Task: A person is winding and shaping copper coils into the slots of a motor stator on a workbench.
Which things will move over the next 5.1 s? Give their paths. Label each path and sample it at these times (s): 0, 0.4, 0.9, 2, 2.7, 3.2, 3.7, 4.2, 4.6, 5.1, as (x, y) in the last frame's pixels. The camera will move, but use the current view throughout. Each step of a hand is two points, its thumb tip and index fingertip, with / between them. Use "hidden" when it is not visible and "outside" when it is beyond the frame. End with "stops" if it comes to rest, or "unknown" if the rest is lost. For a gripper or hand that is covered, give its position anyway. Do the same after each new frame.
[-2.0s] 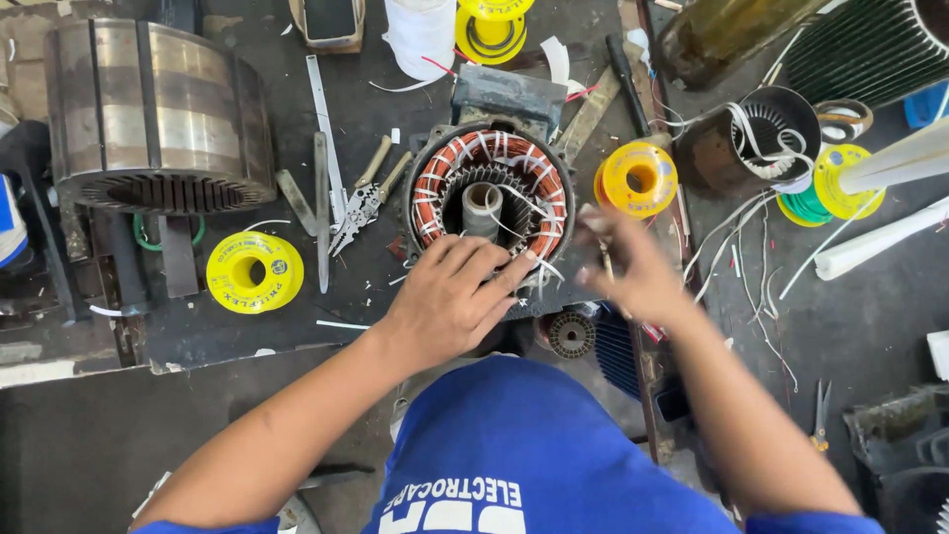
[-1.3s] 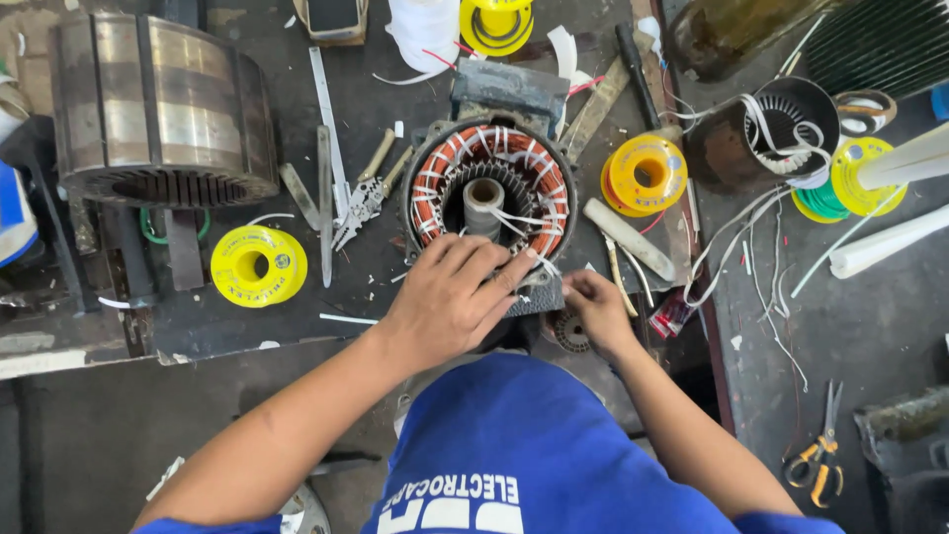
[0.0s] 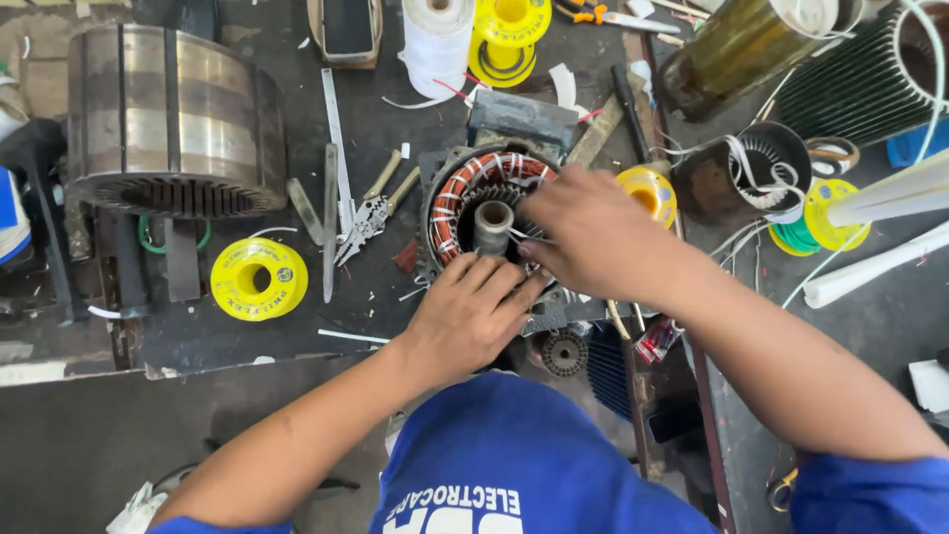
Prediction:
white lacing string: (522, 236) (559, 238) (686, 213) (617, 309) (573, 242) (567, 242) (473, 177) (478, 178) (487, 186) (411, 203)
left hand: (531, 311)/(548, 273) (530, 309)/(549, 270) (528, 304)/(544, 272) (528, 305)/(545, 272) (529, 308)/(547, 271) (528, 307)/(545, 271) (519, 297)/(541, 267) (516, 295)/(551, 256) (508, 298)/(550, 256) (517, 296)/(544, 268)
right hand: (531, 252)/(536, 225) (556, 224)/(537, 237) (747, 259)/(703, 250) (699, 376)/(681, 355) (607, 234)/(602, 258) (567, 272)/(626, 259) (441, 157)/(494, 155) (443, 140)/(495, 152) (453, 139)/(504, 148) (425, 210)/(468, 226)

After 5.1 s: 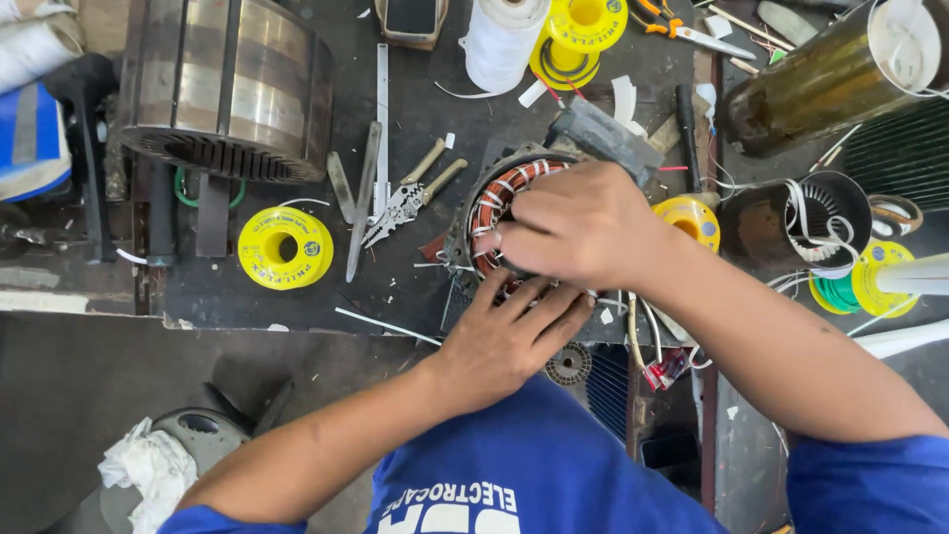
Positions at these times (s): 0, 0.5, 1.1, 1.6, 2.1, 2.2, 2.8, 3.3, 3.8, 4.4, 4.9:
motor stator with copper coils: (543, 230) (551, 241) (563, 245) (564, 246) (553, 246) (550, 247) (549, 233) (549, 235) (559, 234) (553, 240) (547, 224)
white lacing string: (494, 237) (613, 376) (648, 346) (616, 330) (582, 303) (592, 310) (664, 357) (713, 389) (594, 295) (588, 280) (566, 275)
left hand: (558, 324)/(592, 301) (542, 346)/(576, 328) (572, 324)/(598, 308) (573, 333)/(601, 311) (556, 338)/(580, 321) (552, 336)/(577, 318) (536, 323)/(574, 308) (542, 322)/(574, 312) (553, 326)/(582, 309) (544, 327)/(581, 312) (550, 324)/(580, 301)
right hand: (488, 229)/(528, 251) (618, 409)/(695, 452) (689, 382)/(715, 413) (664, 332)/(661, 353) (570, 284)/(584, 279) (573, 286)/(584, 277) unknown

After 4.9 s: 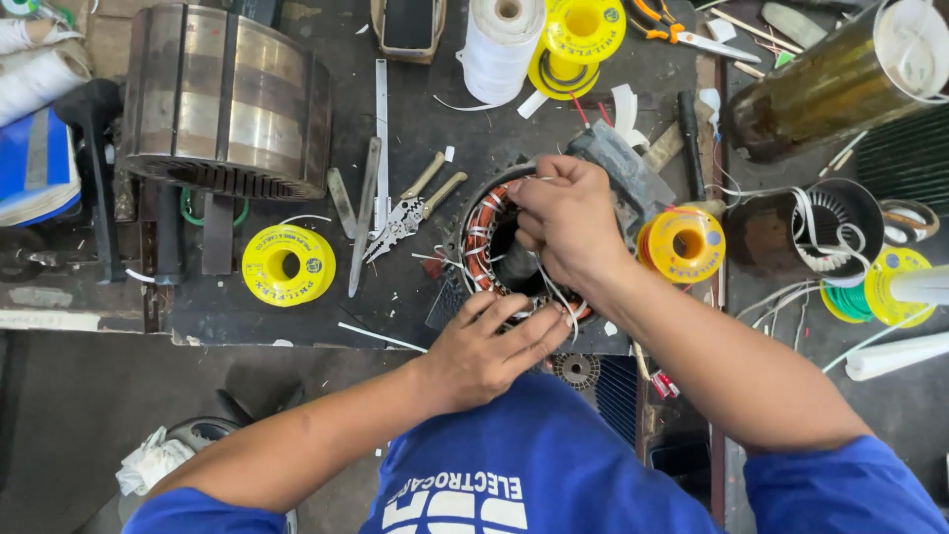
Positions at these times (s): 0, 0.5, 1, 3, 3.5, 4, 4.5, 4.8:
white lacing string: (558, 294) (578, 309) (608, 350) (746, 367) (581, 336) (605, 322) (554, 287) (557, 286)
left hand: (540, 346)/(572, 321) (574, 366)/(567, 305) (569, 344)/(580, 316) (555, 340)/(567, 328) stops
right hand: (504, 186)/(562, 200) (580, 198)/(641, 239) (641, 383)/(662, 419) outside/(927, 413) (584, 296)/(597, 297) (634, 313)/(668, 358) (507, 153)/(555, 183) (522, 148)/(561, 182)

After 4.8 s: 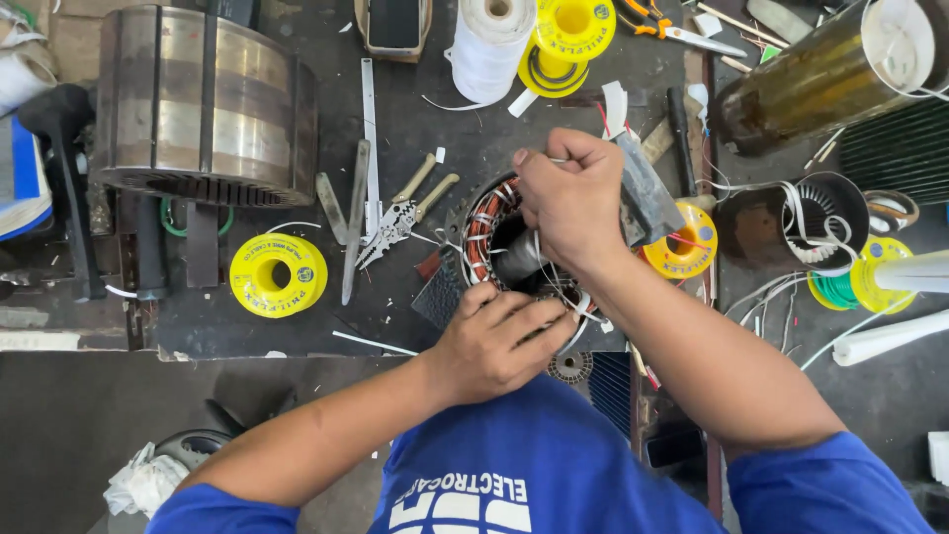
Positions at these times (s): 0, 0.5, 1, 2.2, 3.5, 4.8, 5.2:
motor stator with copper coils: (543, 246) (549, 251) (553, 260) (553, 260) (553, 260) (561, 254) (567, 262)
white lacing string: (560, 291) (669, 352) (600, 340) (582, 325) (608, 362) hidden (620, 340)
flat pale wooden wedge: (659, 305) (659, 305) (659, 305) (659, 305) (672, 315) (653, 337) (598, 380)
left hand: (561, 342)/(576, 318) (565, 342)/(556, 311) (584, 419)/(578, 400) (608, 339)/(623, 330) (583, 352)/(585, 344) (623, 380)/(635, 389) (612, 391)/(609, 390)
right hand: (520, 150)/(562, 185) (752, 394)/(779, 419) (630, 353)/(658, 378) (591, 341)/(609, 359) (683, 340)/(685, 318) (599, 359)/(608, 362) (573, 433)/(595, 427)

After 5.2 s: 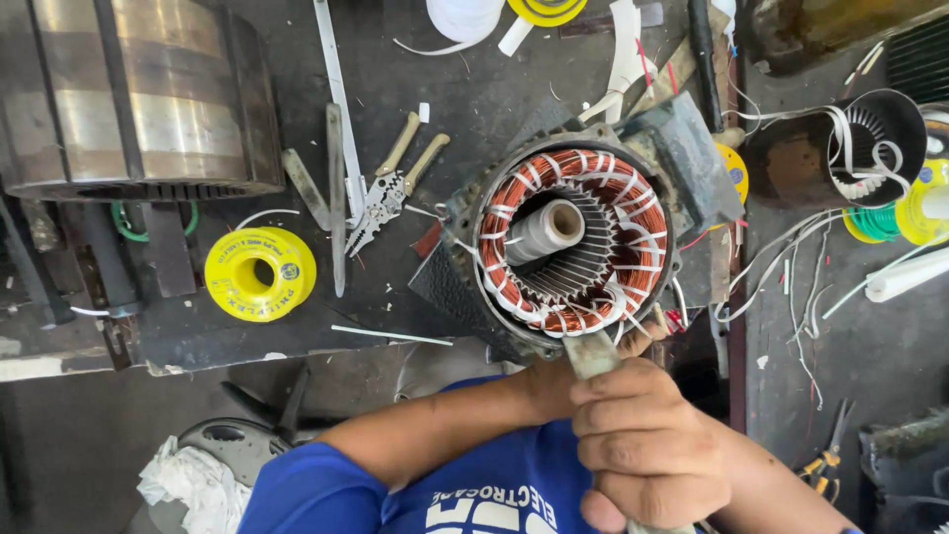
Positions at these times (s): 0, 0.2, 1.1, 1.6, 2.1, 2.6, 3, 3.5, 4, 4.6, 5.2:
motor stator with copper coils: (571, 242) (566, 241) (564, 253) (563, 255) (559, 252) (569, 253) (585, 257) (577, 269) (565, 268) (555, 259) (596, 254)
white lacing string: (635, 317) (637, 318) (646, 321) (643, 324) (639, 326) (634, 329) (632, 331) (677, 349) (607, 326) (594, 327) (628, 319)
flat pale wooden wedge: (623, 423) (746, 394) (803, 390) (774, 417) (763, 429) (572, 459) (573, 378) stops
mallet with black handle: (704, 67) (704, 67) (704, 67) (704, 67) (704, 67) (704, 67) (704, 67) (704, 67) (704, 67) (717, 67) (858, 110)
left hand: (629, 375)/(625, 371) (631, 372)/(612, 363) (637, 368)/(660, 351) (635, 364)/(642, 359) (598, 348)/(609, 339) (580, 343)/(598, 326) (640, 346)/(683, 328) (639, 342)/(655, 333) (624, 337)/(650, 332) (612, 330)/(630, 320) (654, 319)/(662, 309)
right hand: (600, 515)/(623, 482) (657, 403)/(654, 402) (814, 448)/(797, 438) (689, 420)/(699, 418) (676, 437)/(671, 432) (518, 458)/(532, 424) (824, 384)/(817, 291) (820, 432)/(806, 391) (748, 293)/(745, 283) (721, 102)/(697, 104) (878, 113)/(828, 96)

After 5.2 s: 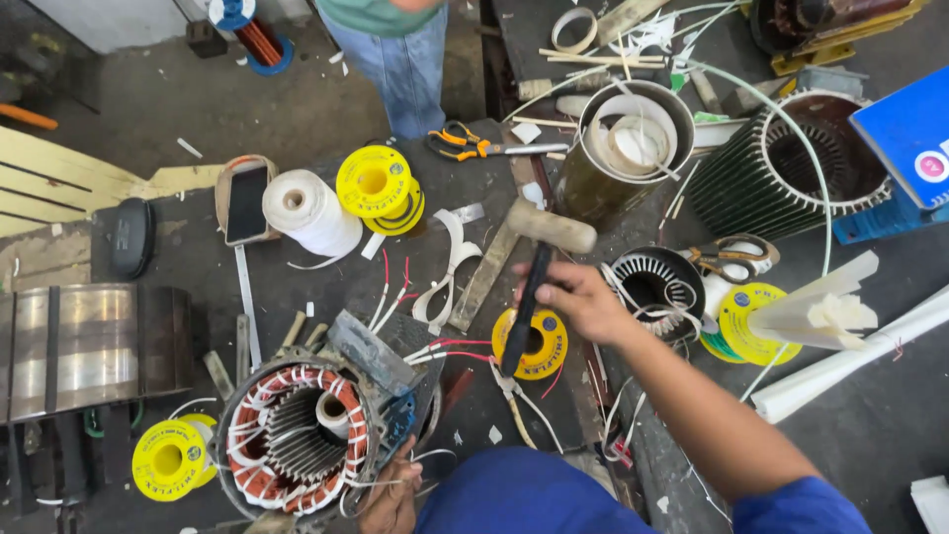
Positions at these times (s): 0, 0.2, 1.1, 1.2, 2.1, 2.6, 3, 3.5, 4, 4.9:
motor stator with copper coils: (297, 438) (301, 440) (359, 404) (385, 388) (352, 416) (370, 402) (361, 403) (393, 395) (346, 403) (352, 400)
white lacing string: (385, 481) (384, 485) (420, 461) (442, 450) (403, 482) (421, 475) (407, 477) (431, 476) (400, 470) hidden
flat pale wooden wedge: (271, 524) (271, 524) (271, 524) (271, 524) (271, 524) (271, 524) (271, 524) (271, 524) (271, 524) (285, 502)
mallet with black handle: (531, 291) (532, 332) (421, 436) (372, 460) (315, 451) (306, 478) (303, 458) (294, 507) (459, 386) (266, 530)
left hand: (416, 477)/(423, 468) (416, 480)/(422, 469) (368, 458)/(433, 462) (351, 457)/(455, 451) (348, 464)/(407, 451) (372, 454)/(414, 440) (384, 473)/(414, 445) (437, 468)/(461, 464) (411, 503)/(409, 485) (421, 502)/(419, 483)
right hand: (537, 294)/(516, 280) (540, 346)/(509, 320) (427, 443)/(417, 407) (392, 482)/(356, 418) (324, 483)/(307, 420) (323, 496)/(293, 452) (314, 478)/(290, 429) (308, 502)/(290, 452) (472, 410)/(464, 349) outside

